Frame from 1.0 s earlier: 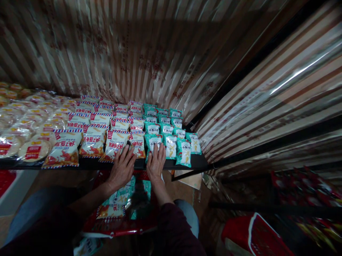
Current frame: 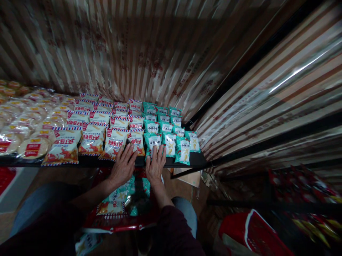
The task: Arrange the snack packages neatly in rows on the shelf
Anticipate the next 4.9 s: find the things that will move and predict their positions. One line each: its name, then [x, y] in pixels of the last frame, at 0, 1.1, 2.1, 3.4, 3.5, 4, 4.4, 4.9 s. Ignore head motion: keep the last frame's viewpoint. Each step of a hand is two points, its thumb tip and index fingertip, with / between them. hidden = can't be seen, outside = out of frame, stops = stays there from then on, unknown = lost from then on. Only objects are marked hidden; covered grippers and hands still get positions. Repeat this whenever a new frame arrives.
left hand: [134, 163]/[139, 152] [134, 160]/[139, 147] [134, 164]/[140, 151] [137, 161]/[142, 147] [138, 161]/[142, 148] [139, 165]/[140, 150] [141, 163]/[141, 148] [131, 165]/[132, 149]
right hand: [149, 157]/[155, 146] [142, 144]/[137, 135] [135, 126]/[134, 127] [138, 130]/[137, 130] [138, 130]/[137, 130] [138, 130]/[138, 130] [138, 130]/[138, 130] [135, 127]/[132, 128]

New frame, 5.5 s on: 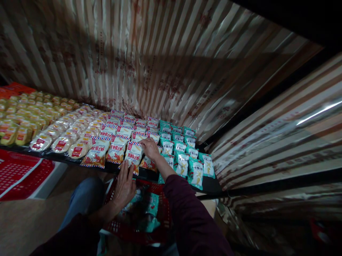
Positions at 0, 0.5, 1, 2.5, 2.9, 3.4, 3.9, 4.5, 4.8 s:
left hand: [131, 180]/[134, 164] [132, 178]/[134, 163] [145, 185]/[153, 171] [146, 185]/[153, 174] [143, 204]/[152, 194] [149, 199]/[157, 190] [150, 187]/[158, 176] [147, 179]/[154, 168] [148, 181]/[155, 169]
right hand: [141, 144]/[139, 144] [154, 149]/[152, 144] [165, 178]/[172, 169] [160, 174]/[171, 167] [161, 179]/[169, 170] [164, 181]/[165, 170] [163, 173]/[171, 165] [165, 167]/[172, 160] [162, 171]/[172, 163]

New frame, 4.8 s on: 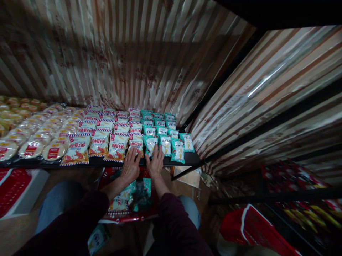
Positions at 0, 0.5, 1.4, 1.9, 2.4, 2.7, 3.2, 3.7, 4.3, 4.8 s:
teal snack packet: hidden hidden hidden hidden hidden [133, 180] [135, 181] [141, 185] [141, 185] [138, 180]
left hand: [136, 165]/[141, 153] [137, 177]/[145, 169] [144, 169]/[152, 160] [147, 165]/[152, 157] [137, 188]/[147, 182] [124, 187]/[131, 181] [125, 181]/[127, 177] [130, 186]/[133, 178] [133, 188]/[133, 182] [135, 191]/[133, 178]
right hand: [148, 154]/[156, 145] [149, 168]/[151, 159] [154, 159]/[155, 151] [155, 159]/[156, 151] [143, 184]/[139, 175] [137, 188]/[133, 184] [143, 189]/[138, 187] [149, 193]/[144, 191] [146, 196]/[141, 194] [142, 185]/[138, 183]

